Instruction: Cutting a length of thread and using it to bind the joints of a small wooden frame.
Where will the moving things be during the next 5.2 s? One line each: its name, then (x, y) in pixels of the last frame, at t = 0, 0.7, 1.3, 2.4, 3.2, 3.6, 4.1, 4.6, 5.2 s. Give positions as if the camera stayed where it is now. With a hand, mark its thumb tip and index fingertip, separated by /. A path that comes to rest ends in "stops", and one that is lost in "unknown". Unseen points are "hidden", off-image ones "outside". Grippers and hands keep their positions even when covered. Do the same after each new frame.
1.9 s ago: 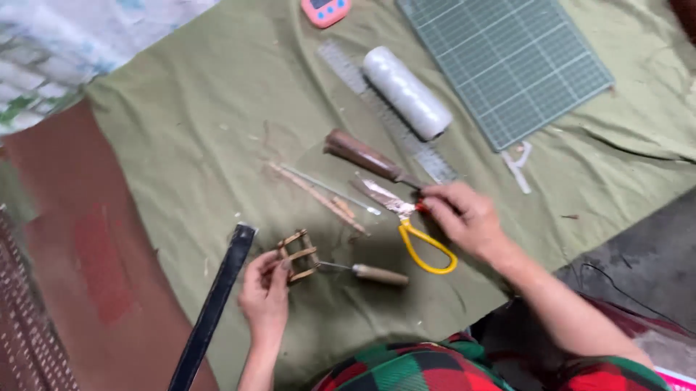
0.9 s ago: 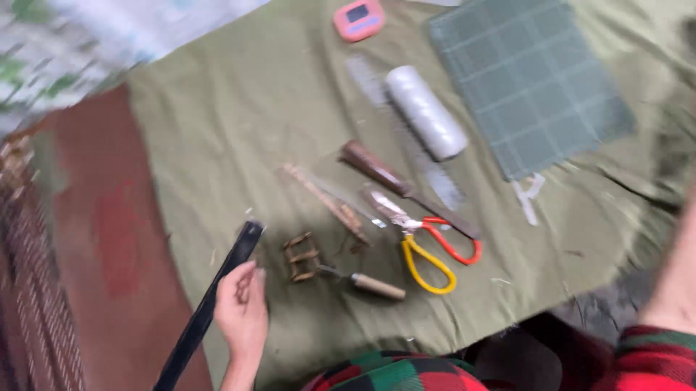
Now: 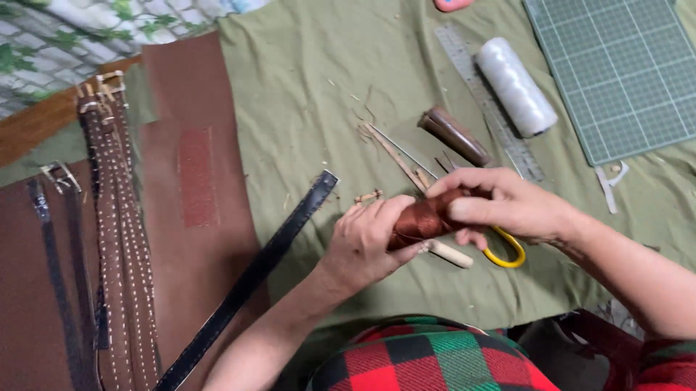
rust-brown thread spool: (426, 217) (375, 205) (378, 242) (366, 244) (332, 234) (301, 216) (287, 208) (295, 204) (289, 198)
scissors with red and yellow handles: (498, 245) (498, 245) (498, 245) (498, 245) (498, 245) (498, 245) (498, 245) (488, 215) (450, 277)
length of brown thread: hidden hidden hidden hidden (464, 156) (498, 150) (452, 158) stops
left hand: (428, 244)/(415, 195) (389, 240)/(362, 201) (382, 271)/(366, 222) (377, 284)/(361, 213) (344, 254)/(338, 220) (309, 215)/(301, 202) (287, 206)/(279, 195) (290, 204)/(288, 189) (284, 197)/(280, 184)
right hand: (453, 209)/(430, 198) (399, 203)/(401, 198) (408, 191)/(389, 183) (420, 176)/(407, 158) (555, 107)/(564, 93) (590, 87)/(596, 76) (537, 207)/(541, 184) (518, 254)/(511, 206) (457, 313)/(445, 268)

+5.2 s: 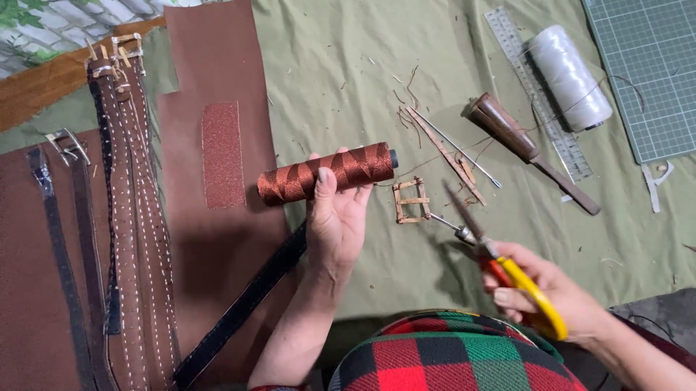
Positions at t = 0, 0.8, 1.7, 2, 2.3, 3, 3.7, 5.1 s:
rust-brown thread spool: (326, 174) (331, 182) (384, 207) (498, 165) hidden hidden hidden hidden
scissors with red and yellow handles: (498, 263) (439, 249) (434, 268) stops
length of brown thread: (484, 141) (484, 141) (471, 141) (520, 132) (471, 144) (469, 143) (467, 132) (526, 182)
left hand: (323, 173)/(315, 159) (328, 182)/(319, 162) (398, 214)/(380, 184) (497, 238)/(473, 204) (415, 187)/(414, 181) (436, 162)/(430, 165) (420, 170)/(420, 163) (411, 261)/(411, 255)
right hand: (496, 300)/(482, 253) (457, 246)/(413, 256) (464, 269)/(465, 214) (532, 199)/(535, 164) unknown

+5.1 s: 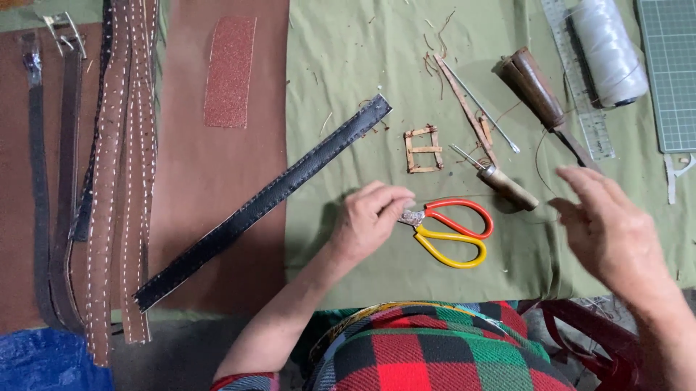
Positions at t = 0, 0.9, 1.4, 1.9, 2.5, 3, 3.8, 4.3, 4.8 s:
long metal needle: (480, 104) (480, 104) (480, 104) (480, 104) (480, 104) (480, 104) (480, 104) (480, 104) (465, 74)
short wooden stick: (426, 150) (426, 150) (435, 149) (440, 139) (447, 145) (446, 152) (444, 162) (430, 155) (419, 147)
length of brown thread: (537, 157) (539, 159) (535, 164) (538, 160) (542, 149) (540, 152) (541, 149) (455, 184) (461, 181)
left hand: (410, 201)/(411, 196) (426, 169)/(434, 163) (431, 153)/(433, 145) (435, 140)/(439, 136) (446, 153)/(440, 128) (446, 159)/(442, 146) (444, 163)/(441, 156) (429, 155)/(427, 153) (418, 148)/(418, 149)
right hand: (555, 209)/(555, 176) (465, 195)/(462, 194) (477, 180)/(476, 178) (479, 173)/(476, 168) (472, 166)/(474, 162) (461, 163)/(462, 159) (451, 164)/(452, 160) (486, 110)/(487, 95) (478, 108)/(478, 89)

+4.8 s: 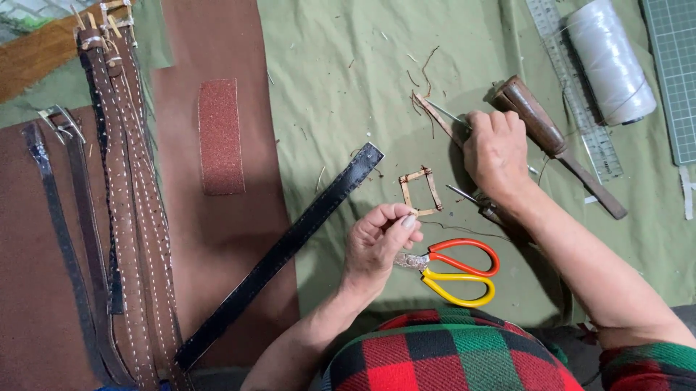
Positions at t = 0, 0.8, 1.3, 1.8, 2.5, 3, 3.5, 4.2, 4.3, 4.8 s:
long metal needle: (455, 116) (461, 244) (477, 228) (480, 238) (479, 227) (480, 225) (477, 227) stops
short wooden stick: (412, 218) (420, 224) (404, 220) (394, 222) (432, 230) stops
length of brown thread: (462, 228) (542, 195) stops
left hand: (411, 221)/(412, 217) (416, 228)/(417, 220) (401, 223)/(403, 217) (391, 225)/(394, 218) (430, 239)/(433, 230) (433, 243)/(434, 227) (432, 244)/(432, 229) stops
right hand: (474, 139)/(472, 122) (476, 255)/(471, 249) (476, 235)/(468, 223) (465, 238)/(454, 238) (463, 245)/(474, 234) (449, 234)/(463, 220) (451, 242)/(463, 226) (443, 243)/(455, 230) (442, 243)/(455, 232) (438, 239)/(457, 230)

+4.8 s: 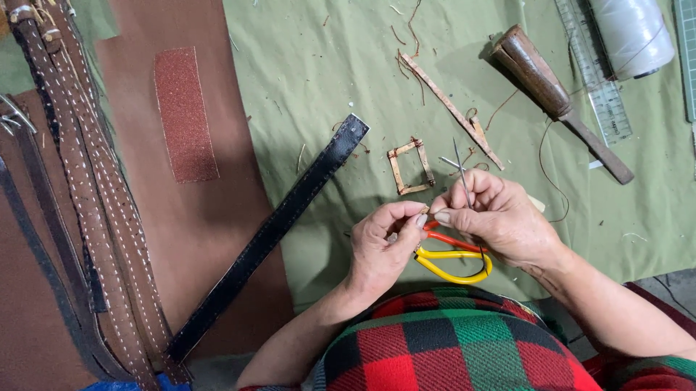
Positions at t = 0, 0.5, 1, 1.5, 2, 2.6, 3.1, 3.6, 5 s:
long metal needle: (470, 203) (468, 204) (464, 205) (478, 188) (458, 213) (429, 211) (454, 211) (450, 213) (462, 236)
short wooden stick: (424, 212) (423, 213) (418, 213) (403, 202) (369, 196) (379, 209) (412, 214) (421, 216) (408, 217)
left hand: (420, 220)/(422, 210) (418, 218)/(418, 208) (414, 222)/(416, 215) (403, 211)/(404, 203) (369, 203)/(370, 196) (376, 215)/(378, 208) (411, 223)/(413, 214) (419, 224)/(420, 212) (405, 224)/(406, 219)
right hand: (430, 216)/(450, 205) (430, 217)/(450, 206) (426, 219)/(445, 209) (461, 200)/(461, 188) (429, 214)/(422, 207) (424, 218)/(427, 210) (431, 224)/(429, 220) (435, 229)/(432, 226) (443, 234)/(427, 226)

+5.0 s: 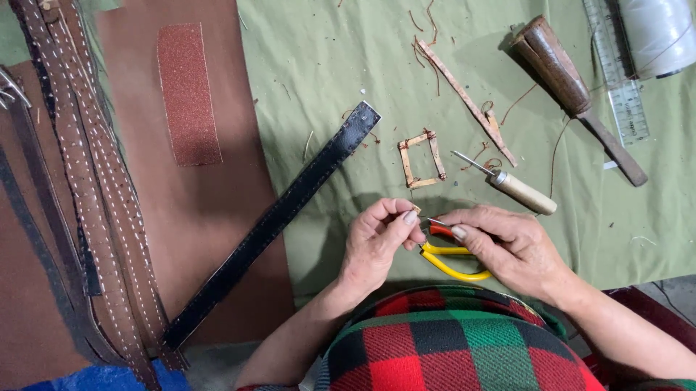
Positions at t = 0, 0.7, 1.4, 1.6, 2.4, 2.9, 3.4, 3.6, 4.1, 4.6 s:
long metal needle: (473, 230) (483, 238) (487, 236) stops
right hand: (454, 228)/(437, 219) (445, 232)/(434, 211) (440, 229)/(426, 211) (438, 228)/(424, 210) (440, 227)/(426, 211) (434, 229)/(420, 212) (434, 227)/(420, 210) (434, 226)/(420, 210) (432, 227)/(418, 209) (432, 226)/(414, 211)

